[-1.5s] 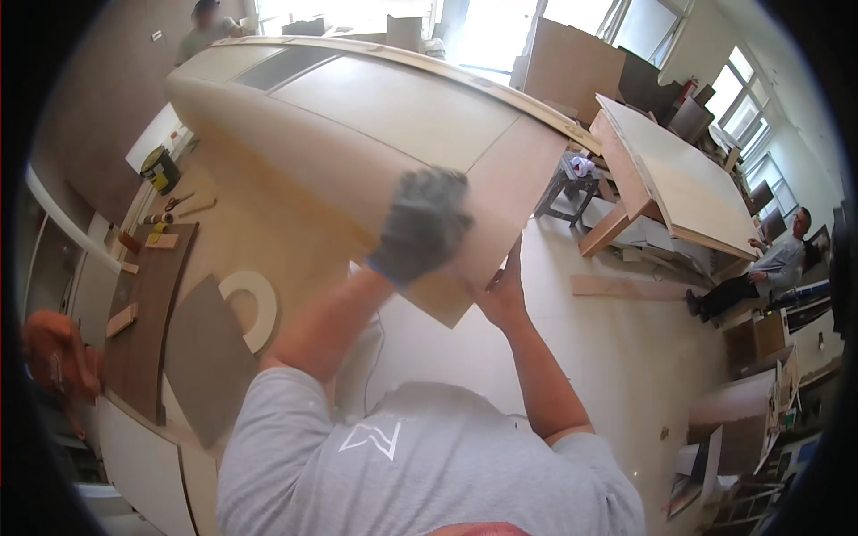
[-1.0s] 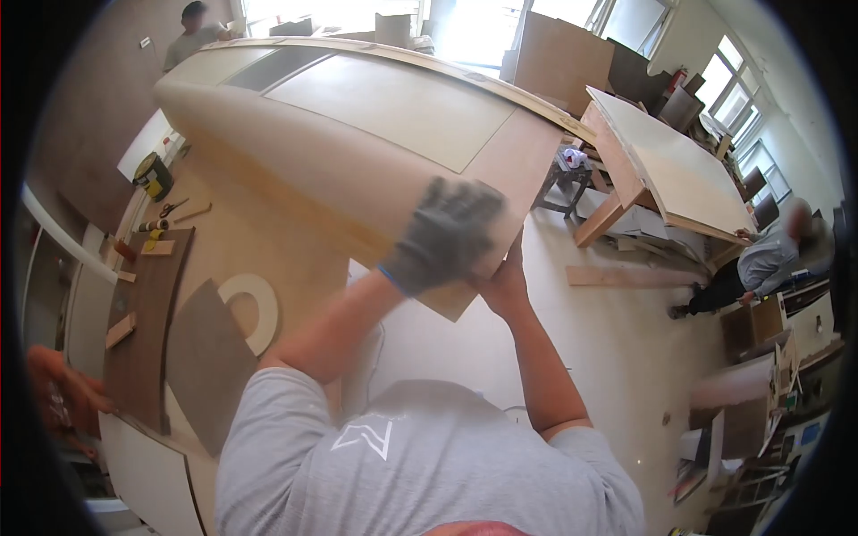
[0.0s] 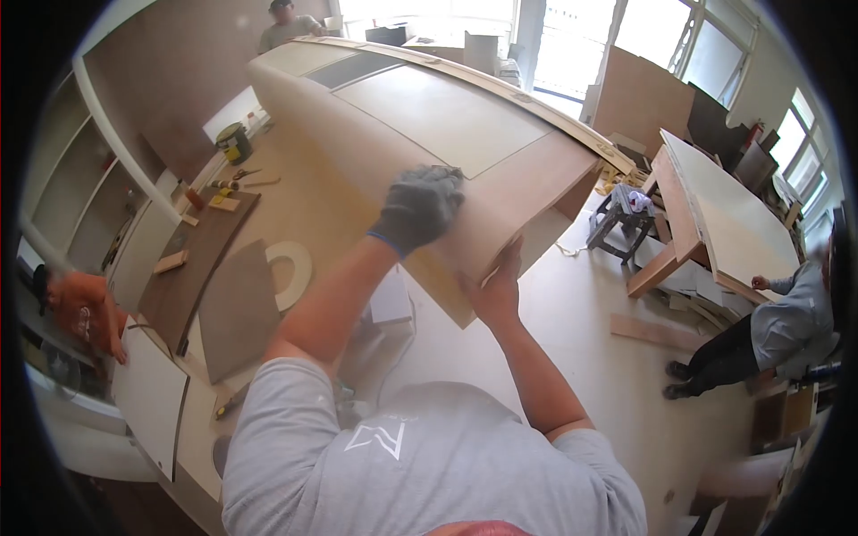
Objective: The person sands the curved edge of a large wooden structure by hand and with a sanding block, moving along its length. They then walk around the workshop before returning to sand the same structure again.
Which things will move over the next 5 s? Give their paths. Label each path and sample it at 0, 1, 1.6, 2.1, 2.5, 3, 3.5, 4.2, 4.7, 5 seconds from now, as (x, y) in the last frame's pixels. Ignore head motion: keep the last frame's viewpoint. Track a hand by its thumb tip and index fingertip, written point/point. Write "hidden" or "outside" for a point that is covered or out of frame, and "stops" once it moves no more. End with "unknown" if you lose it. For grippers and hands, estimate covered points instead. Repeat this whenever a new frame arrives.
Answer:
small grey sanding block: (454, 177) (417, 153) (392, 144) (363, 131) (408, 143) (375, 120) (372, 119) (376, 123) (342, 106) (374, 121)
left hand: (457, 201)/(454, 180) (434, 183)/(427, 151) (412, 172)/(411, 144) (378, 153)/(383, 142) (405, 160)/(417, 150) (373, 123)/(379, 123) (374, 122)/(375, 125) (378, 135)/(389, 110) (404, 157)/(399, 79) (412, 134)/(412, 112)
right hand: (458, 275)/(519, 239) (461, 277)/(517, 239) (459, 206)/(498, 173) (474, 213)/(500, 189) (473, 202)/(496, 181) (475, 207)/(495, 181) (478, 205)/(499, 178) (480, 198)/(502, 179) (396, 134)/(409, 129) (392, 141)/(405, 126)

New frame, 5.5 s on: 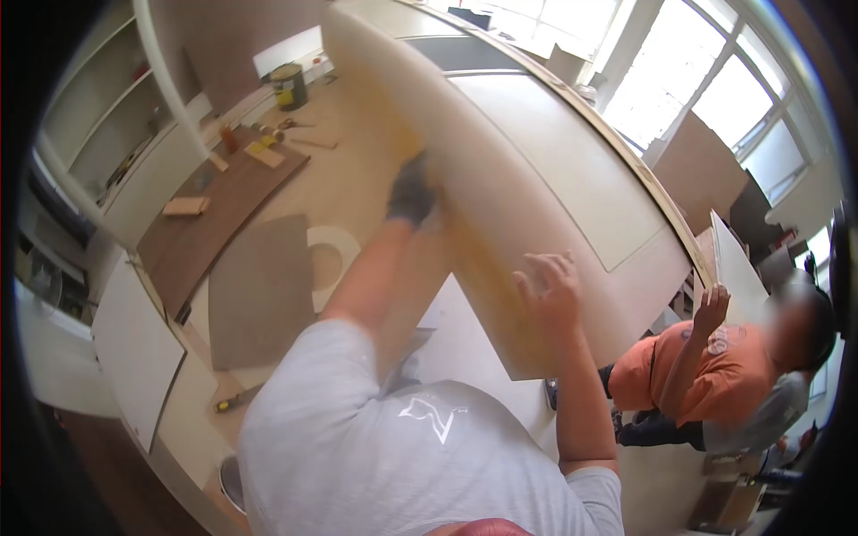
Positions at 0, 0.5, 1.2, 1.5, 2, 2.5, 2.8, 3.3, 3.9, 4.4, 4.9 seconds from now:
small grey sanding block: (456, 199) (419, 243) stops
left hand: (434, 180)/(429, 152) (455, 296)/(454, 250) (449, 308)/(448, 269) (449, 312)/(448, 265) (449, 325)/(453, 296) (413, 244)/(430, 243) (407, 248)/(439, 246) (434, 271)/(472, 253) (454, 326)/(455, 278) (456, 355)/(459, 303) (479, 352)/(474, 275)
right hand: (517, 274)/(527, 258) (431, 284)/(432, 283) (439, 297)/(436, 298) (443, 299)/(442, 300) (437, 307)/(439, 304) (428, 314)/(429, 310) (434, 311)/(437, 310) (445, 307)/(445, 291) (464, 299)/(457, 280) (435, 316)/(445, 319) (460, 283)/(452, 281)

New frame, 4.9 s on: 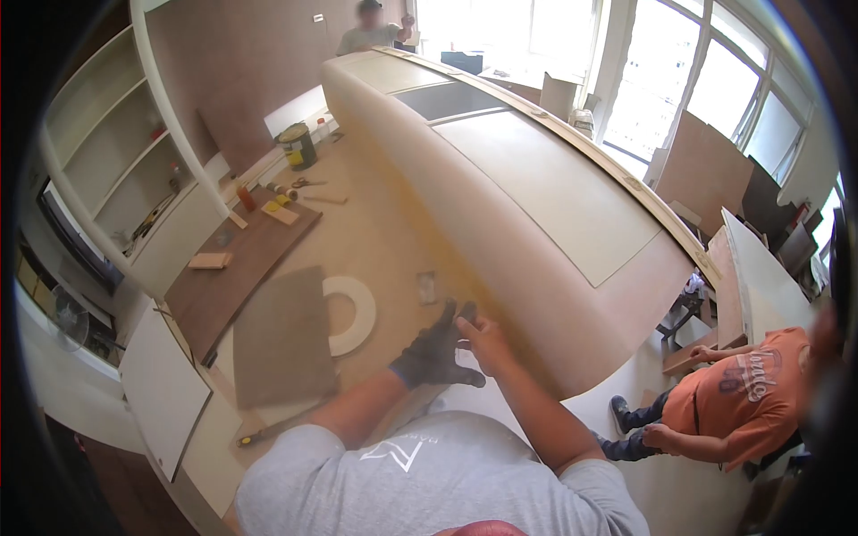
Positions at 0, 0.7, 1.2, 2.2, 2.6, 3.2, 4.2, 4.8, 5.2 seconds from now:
small grey sanding block: (428, 287) (428, 287) (425, 281) (486, 205) (523, 233) (512, 211) (513, 220) (499, 196) (488, 186)
left hand: (479, 382)/(470, 310) (440, 304)/(425, 286) (429, 296)/(421, 291) (472, 204)/(484, 191) (517, 238)/(528, 234) (507, 215)/(516, 217) (508, 210)/(509, 213) (493, 196)/(501, 201) (482, 184)/(490, 188)
right hand: (456, 318)/(452, 318) (468, 339)/(483, 301) (586, 310)/(603, 293) (596, 304)/(608, 291) stops

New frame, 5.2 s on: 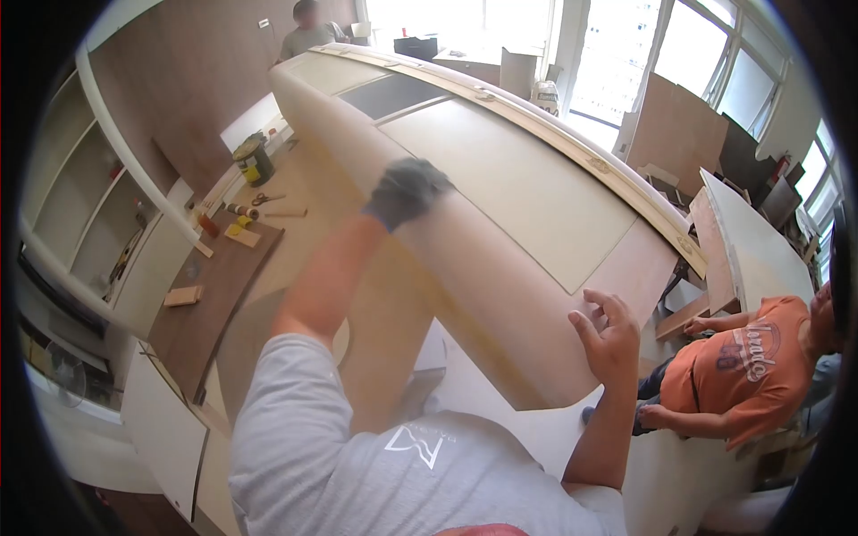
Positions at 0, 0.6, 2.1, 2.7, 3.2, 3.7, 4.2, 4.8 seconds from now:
small grey sanding block: (442, 186) (439, 185) (394, 149) (409, 161) (474, 219) (437, 190) (417, 180) (416, 179)
left hand: (435, 185)/(445, 189) (434, 186)/(442, 191) (387, 145)/(397, 150) (409, 161)/(413, 164) (466, 222)/(474, 227) (432, 195)/(441, 199) (408, 182)/(419, 177) (405, 183)/(415, 177)
right hand: (573, 316)/(588, 296) (577, 322)/(591, 301) (588, 325)/(600, 303) (589, 324)/(601, 301) (575, 325)/(588, 299) stops

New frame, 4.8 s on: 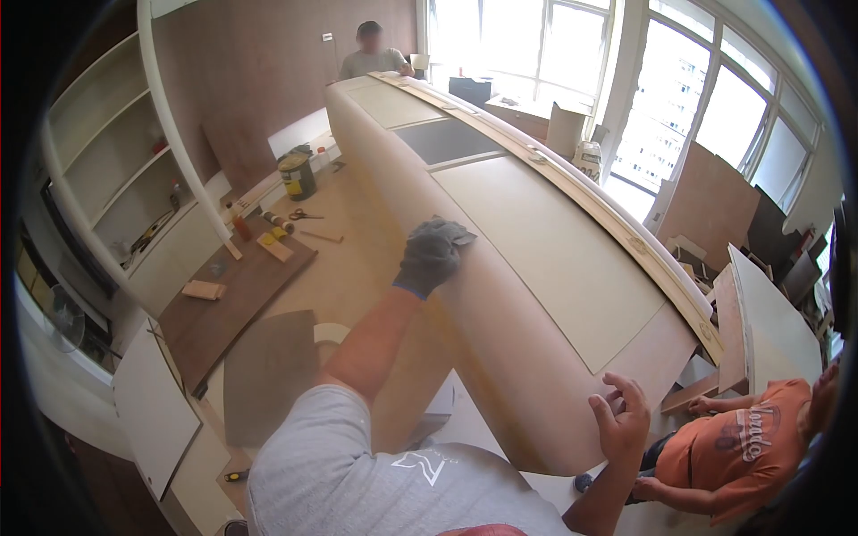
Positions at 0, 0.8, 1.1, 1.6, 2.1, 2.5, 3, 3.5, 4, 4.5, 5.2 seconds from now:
small grey sanding block: (464, 237) (467, 234) (468, 233) (467, 234) (494, 260) (474, 228) (478, 239) (462, 221) (460, 220) (460, 218) (444, 199)
left hand: (452, 239)/(463, 234) (452, 237)/(467, 231) (455, 236)/(466, 230) (456, 237)/(467, 231) (489, 257)/(493, 260) (465, 226)/(472, 230) (474, 237)/(475, 244) (458, 218)/(460, 222) (454, 215)/(459, 221) (453, 214)/(457, 216) (439, 194)/(444, 197)

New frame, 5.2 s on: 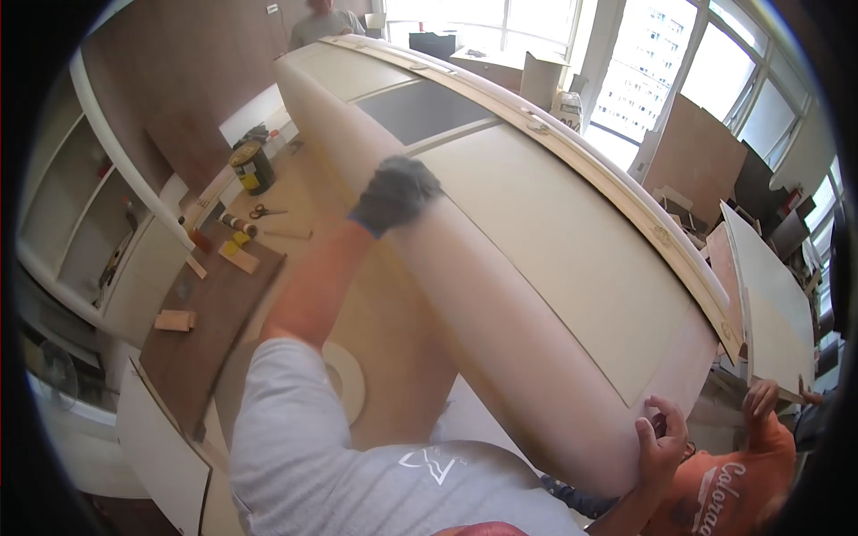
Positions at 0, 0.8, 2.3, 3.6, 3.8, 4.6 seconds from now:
small grey sanding block: (432, 189) (431, 194) (528, 301) (454, 214) (424, 179) (439, 193)
left hand: (424, 184)/(431, 186) (425, 193)/(432, 196) (514, 293)/(525, 301) (438, 202)/(451, 208) (412, 174)/(426, 178) (424, 186)/(435, 195)

